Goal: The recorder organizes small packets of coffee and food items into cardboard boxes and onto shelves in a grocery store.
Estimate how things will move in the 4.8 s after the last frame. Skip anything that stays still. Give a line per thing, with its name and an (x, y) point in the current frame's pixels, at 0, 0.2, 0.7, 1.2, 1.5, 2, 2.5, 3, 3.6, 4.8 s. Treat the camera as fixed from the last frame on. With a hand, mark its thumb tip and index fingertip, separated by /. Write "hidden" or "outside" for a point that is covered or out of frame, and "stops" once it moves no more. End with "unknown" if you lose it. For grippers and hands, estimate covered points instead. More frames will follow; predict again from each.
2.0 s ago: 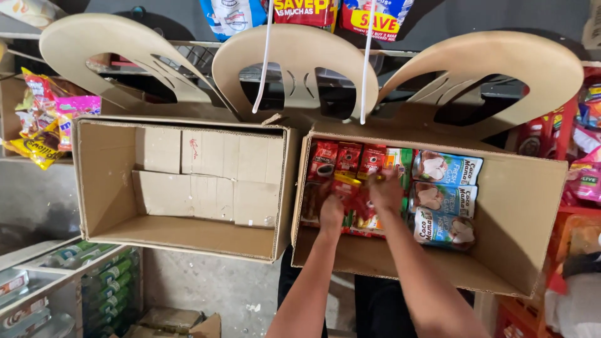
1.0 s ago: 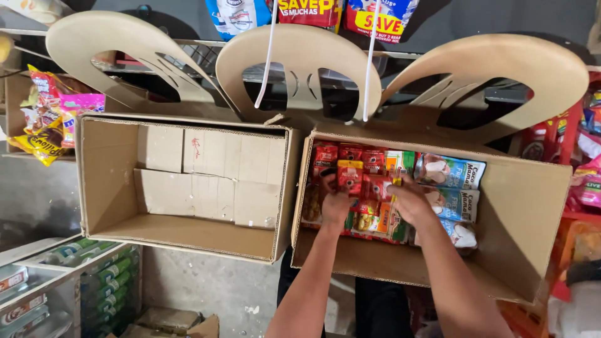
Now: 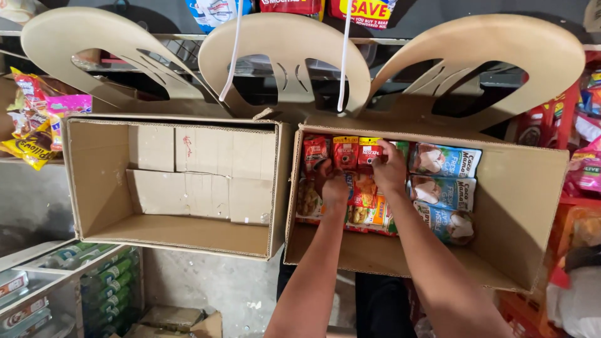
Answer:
red Nescafe sachet with yellow header: (346, 153) (344, 158) (345, 159) (350, 173) stops
red Nescafe sachet with yellow header: (370, 154) (369, 157) (369, 159) (376, 171) stops
plain red Nescafe sachet: hidden hidden hidden hidden hidden hidden hidden hidden (410, 306) (374, 208)
left hand: (332, 169)/(331, 162) (340, 177)/(329, 168) (345, 178)/(337, 170) (348, 209)/(340, 202) (330, 253)/(327, 242) outside/(346, 262) unknown
right hand: (375, 158)/(381, 142) (374, 160)/(385, 144) (377, 161)/(384, 154) (390, 199)/(393, 194) (389, 232)/(390, 223) outside unknown

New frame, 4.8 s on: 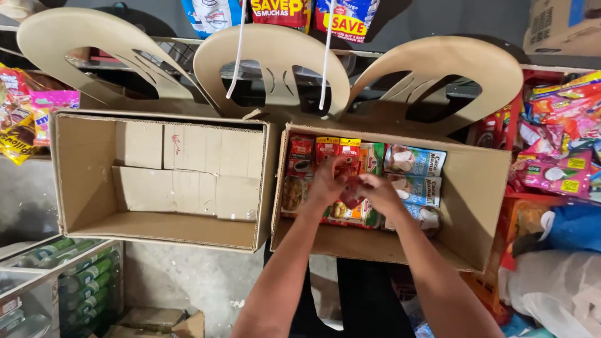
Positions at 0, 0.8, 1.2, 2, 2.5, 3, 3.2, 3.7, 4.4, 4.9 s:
plain red Nescafe sachet: (350, 186) (352, 157) (351, 155) (360, 154) stops
red Nescafe sachet with yellow header: hidden hidden hidden hidden hidden hidden hidden hidden outside (375, 326)
left hand: (343, 176)/(344, 161) (345, 166)/(342, 154) (342, 172)/(335, 153) (320, 247)/(321, 235) (322, 298)/(308, 237) unknown
right hand: (356, 190)/(357, 176) (358, 164)/(363, 158) (361, 159)/(364, 156) (353, 219)/(351, 211) (421, 226)/(431, 173) unknown

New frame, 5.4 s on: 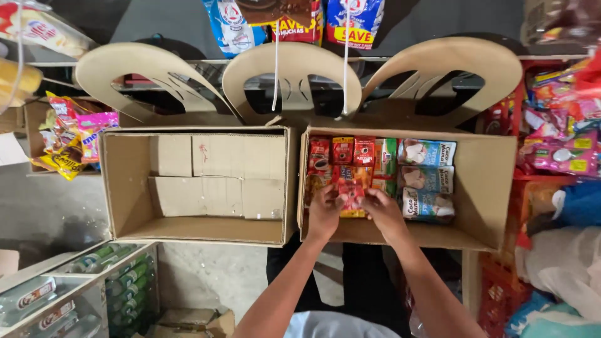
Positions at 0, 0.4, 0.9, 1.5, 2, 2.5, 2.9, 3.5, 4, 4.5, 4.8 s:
red Nescafe sachet with yellow header: (351, 196) (344, 158) (339, 141) (334, 138) stops
left hand: (344, 198)/(339, 189) (341, 166)/(333, 160) (341, 155)/(327, 144) (322, 157)/(320, 156) (328, 164)/(315, 137) (328, 163)/(316, 137) (324, 190)/(316, 164) (297, 198)/(288, 169) (342, 42)/outside (364, 26)/outside (327, 79)/outside
right hand: (360, 201)/(361, 195) (353, 164)/(356, 158) (348, 149)/(354, 143) (347, 159)/(353, 154) (347, 167)/(352, 164) (347, 171)/(351, 167) (352, 187)/(354, 182) (333, 164)/(331, 150) outside outside outside

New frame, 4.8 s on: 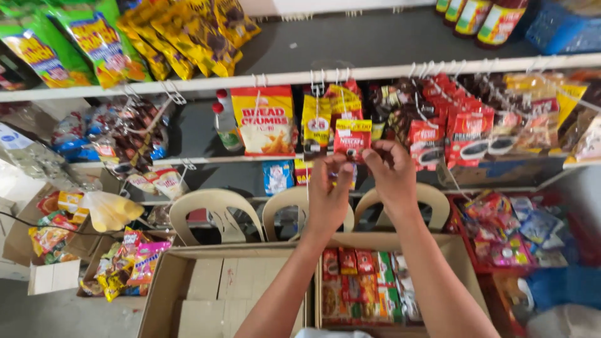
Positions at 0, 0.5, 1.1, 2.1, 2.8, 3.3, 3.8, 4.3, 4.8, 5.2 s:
red Nescafe sachet with yellow header: (352, 140) (376, 211) (367, 294) (369, 285) (362, 272) (362, 268) stops
yellow soluble coffee sachet: (316, 131) (316, 131) (316, 131) (316, 131) (316, 131) (316, 131) (316, 131) (316, 131) (316, 131) (325, 149)
left hand: (350, 168)/(345, 159) (363, 222)/(362, 210) (358, 274)/(359, 271) (364, 284)/(358, 279) (360, 274)/(350, 266) (353, 276)/(344, 270) (343, 293)/(337, 286) (338, 251)/(336, 241) (327, 174)/(312, 159) (324, 170)/(317, 159)
right hand: (368, 152)/(371, 149) (382, 210)/(383, 199) (396, 278)/(393, 277) (375, 284)/(378, 283) (371, 274)/(372, 272) (371, 272)/(374, 272) (365, 294)/(364, 291) (351, 242)/(351, 237) (343, 174)/(347, 164) (336, 169)/(340, 158)

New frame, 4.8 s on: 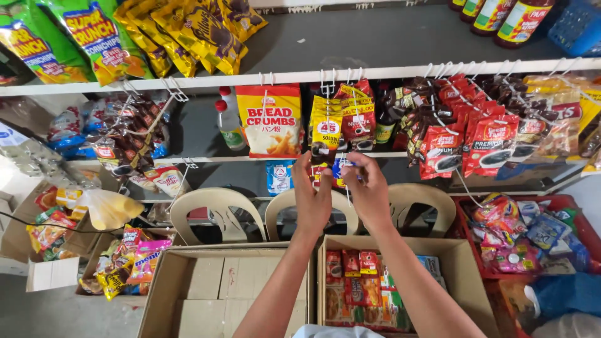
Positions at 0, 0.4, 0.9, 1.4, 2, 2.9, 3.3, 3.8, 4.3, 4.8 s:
yellow soluble coffee sachet: (326, 136) (329, 144) (330, 163) (352, 238) (354, 296) (335, 298) (331, 290) (326, 298) stops
left hand: (328, 172)/(312, 155) (324, 168)/(317, 155) (323, 186)/(323, 175) (345, 248)/(348, 242) (346, 316)/(338, 302) outside/(336, 325) (350, 337)/(333, 322) outside/(340, 334) outside (343, 329)/(339, 318)
right hand: (346, 172)/(350, 161) (338, 166)/(343, 154) (343, 185)/(347, 171) (360, 253)/(358, 242) (362, 317)/(364, 313) (340, 319)/(343, 315) (335, 314)/(338, 311) (335, 333)/(341, 332) outside/(335, 335) (341, 320)/(341, 315)

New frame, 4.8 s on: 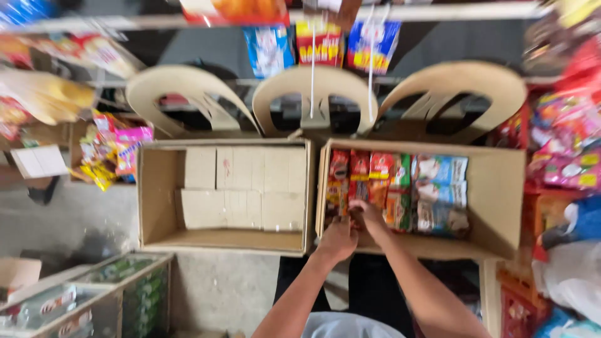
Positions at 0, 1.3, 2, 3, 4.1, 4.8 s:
left hand: (352, 232)/(348, 218) (324, 34)/outside (287, 50)/(267, 7) (345, 226)/(348, 189) (344, 216)/(328, 202) (343, 217)/(335, 199)
right hand: (350, 209)/(350, 203) (351, 20)/outside (339, 55)/(342, 24) (399, 209)/(393, 184) (344, 205)/(344, 202) (335, 201)/(338, 198)

